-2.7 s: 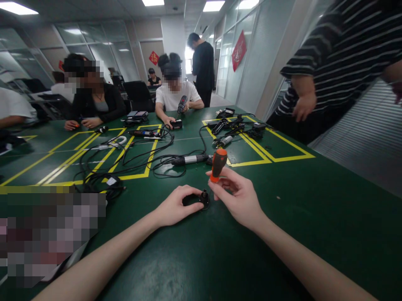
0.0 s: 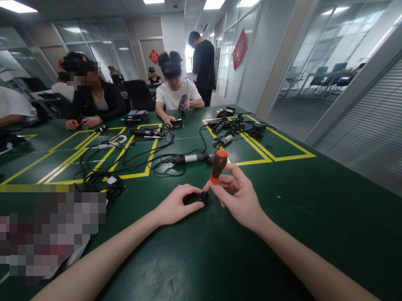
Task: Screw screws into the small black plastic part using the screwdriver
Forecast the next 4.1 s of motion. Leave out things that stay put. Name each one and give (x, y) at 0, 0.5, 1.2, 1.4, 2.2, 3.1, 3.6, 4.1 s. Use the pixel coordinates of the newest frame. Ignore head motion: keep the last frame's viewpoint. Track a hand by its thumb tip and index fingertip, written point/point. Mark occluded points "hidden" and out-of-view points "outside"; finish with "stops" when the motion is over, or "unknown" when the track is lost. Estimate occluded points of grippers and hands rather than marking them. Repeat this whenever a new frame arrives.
right hand: (209, 183)/(213, 175) (209, 182)/(211, 173) (210, 179)/(215, 173) (209, 180)/(208, 173) (210, 179)/(216, 172) (209, 181)/(210, 173) (209, 181)/(207, 174) (208, 185)/(205, 184)

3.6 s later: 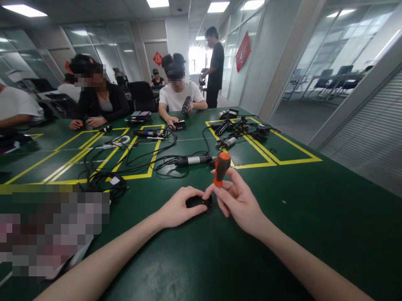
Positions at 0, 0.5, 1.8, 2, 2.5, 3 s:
right hand: (213, 184)/(211, 176) (212, 188)/(209, 187) (211, 186)/(214, 175) (208, 191)/(215, 182) (209, 187)/(208, 188) (205, 193)/(211, 189)

